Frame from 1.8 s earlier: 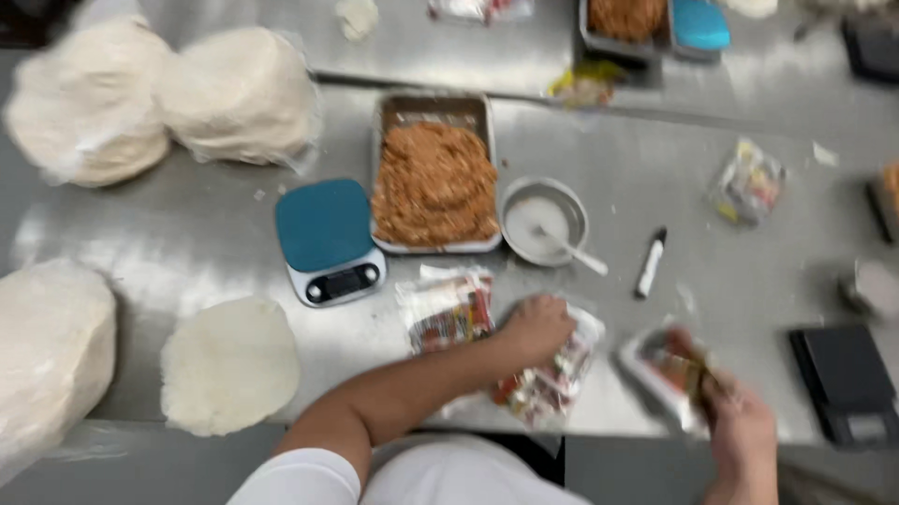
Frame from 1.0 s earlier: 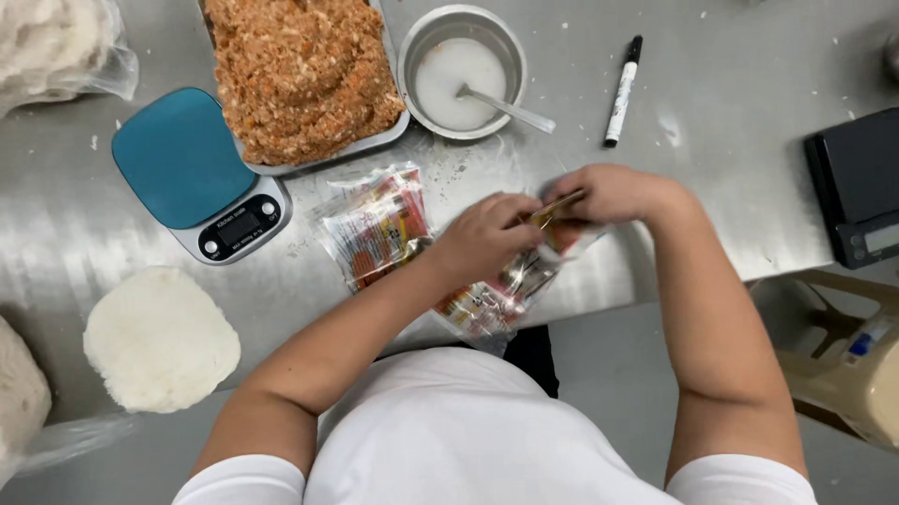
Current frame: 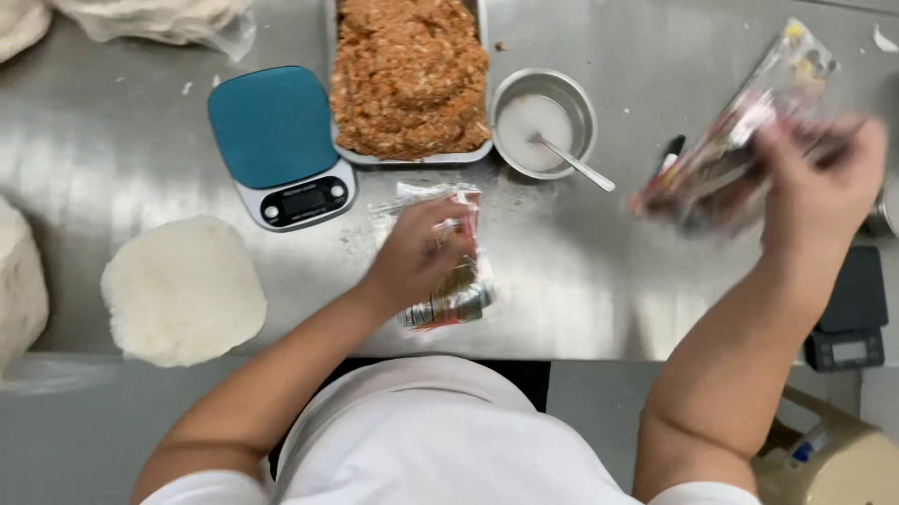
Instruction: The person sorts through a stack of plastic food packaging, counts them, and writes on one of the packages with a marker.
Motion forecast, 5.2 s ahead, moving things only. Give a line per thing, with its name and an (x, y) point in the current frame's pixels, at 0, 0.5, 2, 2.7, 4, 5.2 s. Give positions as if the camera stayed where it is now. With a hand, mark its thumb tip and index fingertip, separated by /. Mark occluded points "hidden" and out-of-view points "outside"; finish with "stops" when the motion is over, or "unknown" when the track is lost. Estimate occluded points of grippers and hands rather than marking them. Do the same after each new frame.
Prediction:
stack of printed plastic pouches: (438, 260) (429, 264) (442, 308) (428, 304) (427, 267) (427, 267)
bundle of crinkled plastic packaging: (730, 166) (529, 37) stops
white marker pen: (669, 159) (669, 159) (669, 159) (669, 159) (669, 159) (474, 329)
left hand: (464, 247)/(468, 219) (355, 319)/(348, 279) (419, 331)/(437, 309) (365, 291)/(382, 289) (369, 197)/(341, 161) (421, 346)/(413, 320)
right hand: (756, 127)/(792, 143) (668, 162)/(660, 178) (561, 307)/(493, 227) (477, 306)/(483, 283) (584, 191)/(592, 181) (437, 345)/(439, 314)

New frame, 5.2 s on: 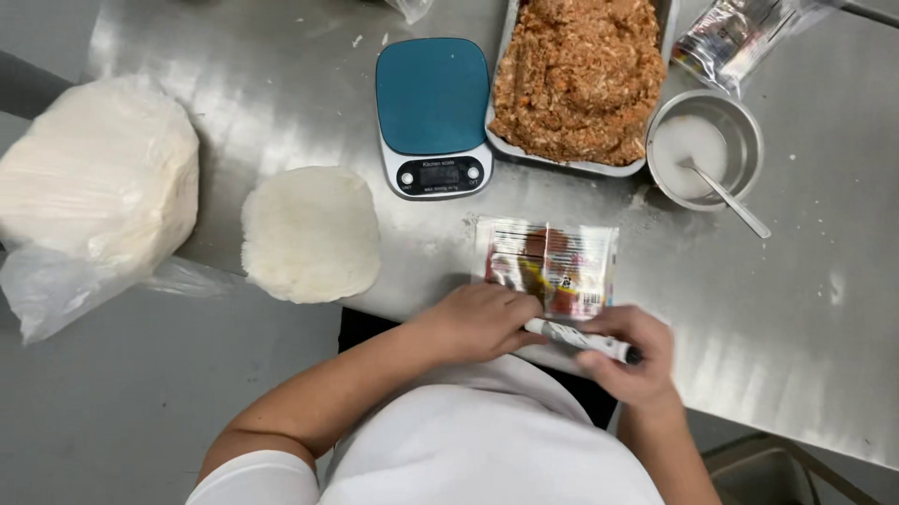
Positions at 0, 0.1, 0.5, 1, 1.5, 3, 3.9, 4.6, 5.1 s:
white marker pen: (579, 338) (585, 355) (845, 425) (644, 279) (702, 277) (584, 304) (608, 296) (603, 293) (586, 304)
black marker cap: hidden hidden (495, 307) (593, 178) stops
left hand: (541, 345)/(533, 316) (547, 350)/(540, 319) (519, 328)/(502, 321) (493, 276)/(502, 255) (487, 273)/(502, 261) (492, 284)/(501, 263) (487, 291)/(497, 273) (489, 291)/(496, 274) (473, 289)/(494, 276)
right hand: (567, 350)/(575, 319) (529, 337)/(540, 319) (687, 366)/(695, 369) (611, 248)/(611, 238) (676, 240)/(681, 229) (546, 270)/(555, 281) (572, 273)/(583, 288) (571, 269)/(577, 279) (549, 275)/(563, 294)

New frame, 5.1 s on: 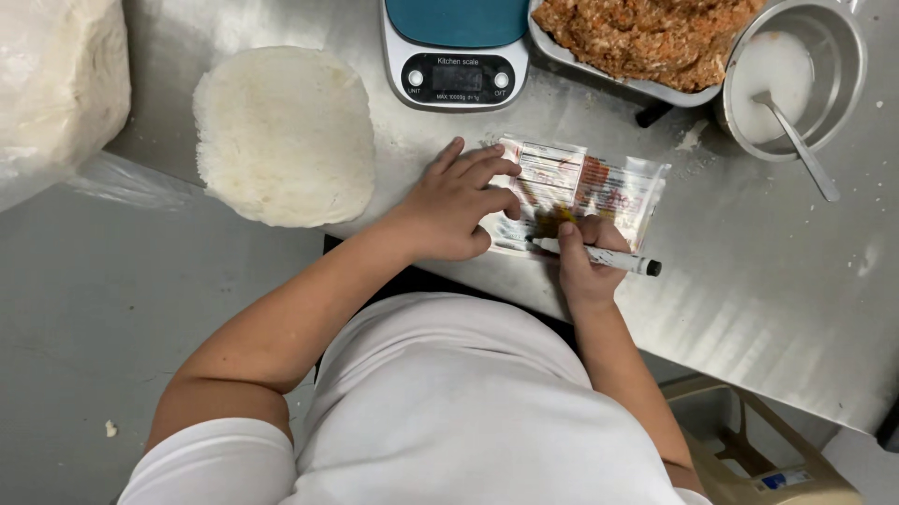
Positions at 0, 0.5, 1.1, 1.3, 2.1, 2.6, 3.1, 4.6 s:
white marker pen: (594, 255) (667, 269) (671, 267) (664, 283) (681, 288) (665, 266) (667, 263) (658, 263)
right hand: (565, 223)/(577, 246) (625, 236)/(634, 248) (637, 240)/(640, 234) (629, 241)/(645, 244) (662, 253)/(664, 261) (628, 227)/(637, 257) (639, 221)/(643, 252) (628, 221)/(632, 252)

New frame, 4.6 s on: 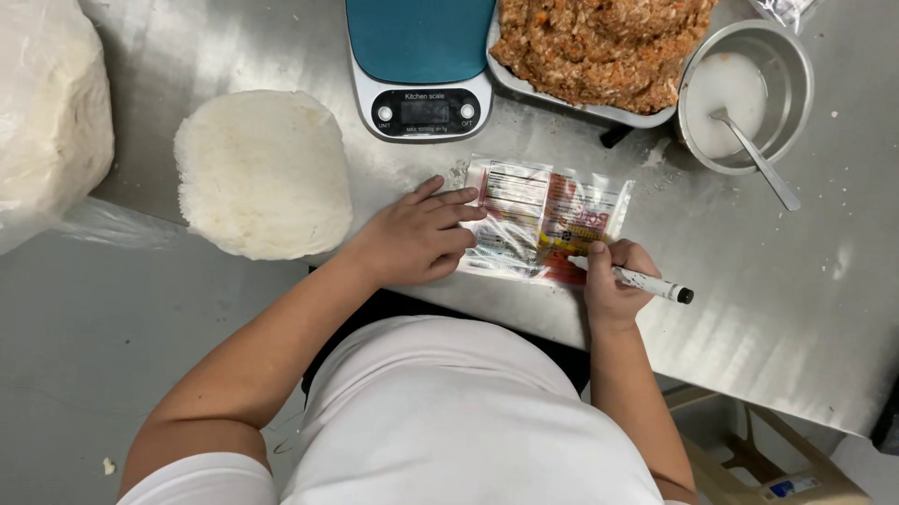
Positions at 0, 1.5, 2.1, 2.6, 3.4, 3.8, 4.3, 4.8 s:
white marker pen: (631, 278) (643, 275) (640, 282) (621, 362) (567, 273) (567, 273) (549, 289) (621, 285)
left hand: (464, 251)/(465, 244) (491, 247)/(499, 210) (480, 223)/(505, 201) (473, 226)/(503, 228) (478, 260)/(491, 227) (472, 269)/(481, 234) stops
right hand: (599, 239)/(605, 269) (612, 247)/(631, 233) (630, 244)/(636, 244) (602, 331)/(597, 292) (543, 245)/(555, 254) (535, 240)/(548, 263) (512, 257)/(525, 270) (593, 252)/(606, 276)

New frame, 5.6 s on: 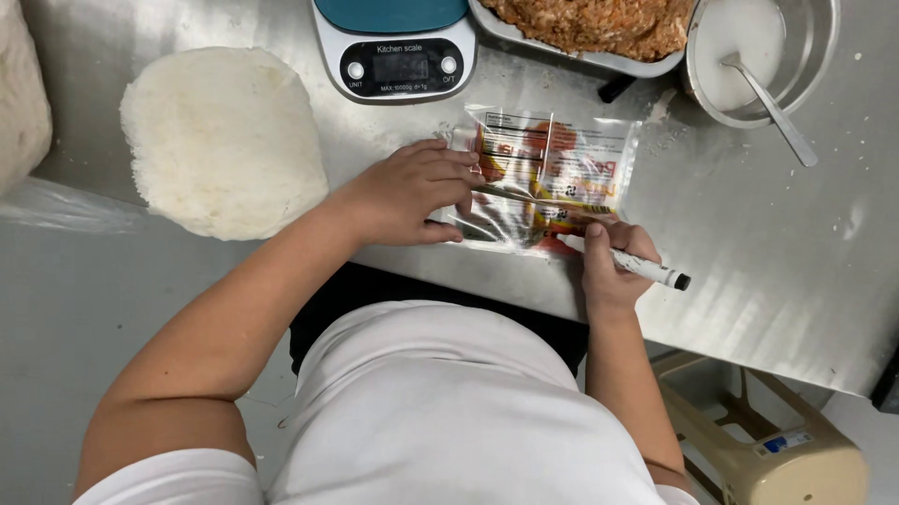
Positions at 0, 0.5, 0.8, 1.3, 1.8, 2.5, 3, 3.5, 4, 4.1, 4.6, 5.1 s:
stack of printed plastic pouches: (542, 181) (530, 184) (527, 184) (531, 185) (532, 186) (537, 173) (540, 172) (530, 181) (525, 186) (524, 187) (532, 189) (529, 180)
white marker pen: (624, 261) (583, 267) (558, 245) (572, 255) (536, 258) (587, 263) (587, 263) (586, 244) (586, 261) (620, 264) (575, 262) (564, 250)
left hand: (464, 241)/(461, 210) (481, 223)/(471, 190) (475, 185)/(468, 173) (462, 189)/(478, 186) (458, 214)/(460, 220) (475, 240)/(471, 213) (472, 274)/(474, 212) (454, 268)/(433, 253) (463, 217)/(463, 200) (452, 246)/(451, 211) (460, 257)/(475, 202) (454, 266)/(458, 236)
right hand: (590, 221)/(601, 253) (545, 236)/(557, 254) (523, 210)/(534, 228) (536, 217)/(545, 237) (508, 229)/(519, 240) (566, 244)/(567, 248) (562, 242)/(566, 247) (558, 237)/(570, 205) (564, 239)/(578, 201) (597, 250)/(614, 218) (519, 297)/(561, 229) (520, 240)/(542, 215)

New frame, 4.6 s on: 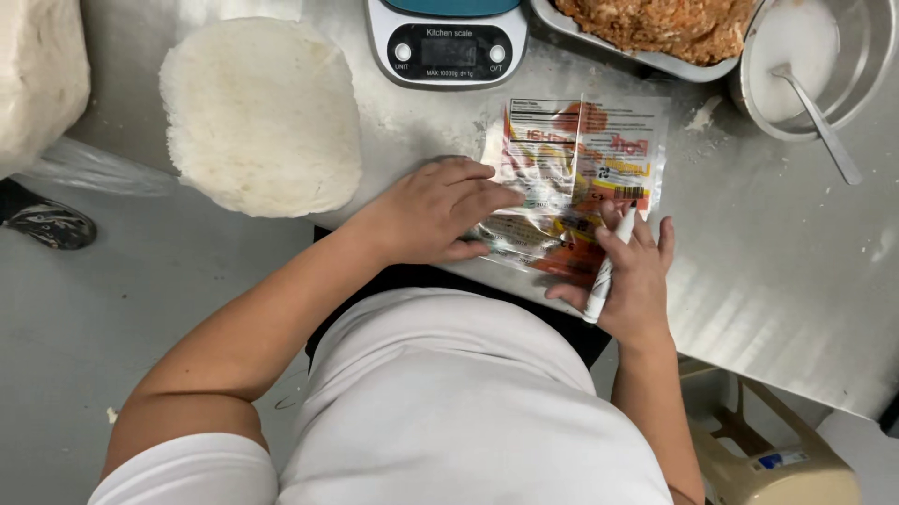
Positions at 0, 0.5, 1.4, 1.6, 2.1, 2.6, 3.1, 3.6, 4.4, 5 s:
stack of printed plastic pouches: (573, 185) (568, 177) (567, 179) (568, 181) (568, 175) (569, 175) (568, 176) (568, 177) (565, 165) (563, 161)
white marker pen: (610, 262) (595, 251) (590, 248) (592, 249) (589, 246) (592, 247) (589, 247) (589, 248) (617, 255) (617, 243)
left hand: (493, 249)/(514, 194) (487, 258)/(492, 227) (485, 255)/(477, 235) (487, 261)/(485, 232) (485, 242)/(475, 230) (486, 232)/(486, 222) (487, 250)/(485, 233) (484, 246)/(477, 231) (483, 248)/(478, 227) (481, 240)/(470, 227)
right hand: (547, 293)/(600, 228) (550, 237)/(576, 213) (556, 231)/(583, 207) (556, 233)/(582, 210) (556, 233)/(581, 207) (561, 233)/(584, 208) (558, 234)/(581, 209) (558, 236)/(581, 212) (575, 238)/(572, 218) (576, 210)/(587, 222)

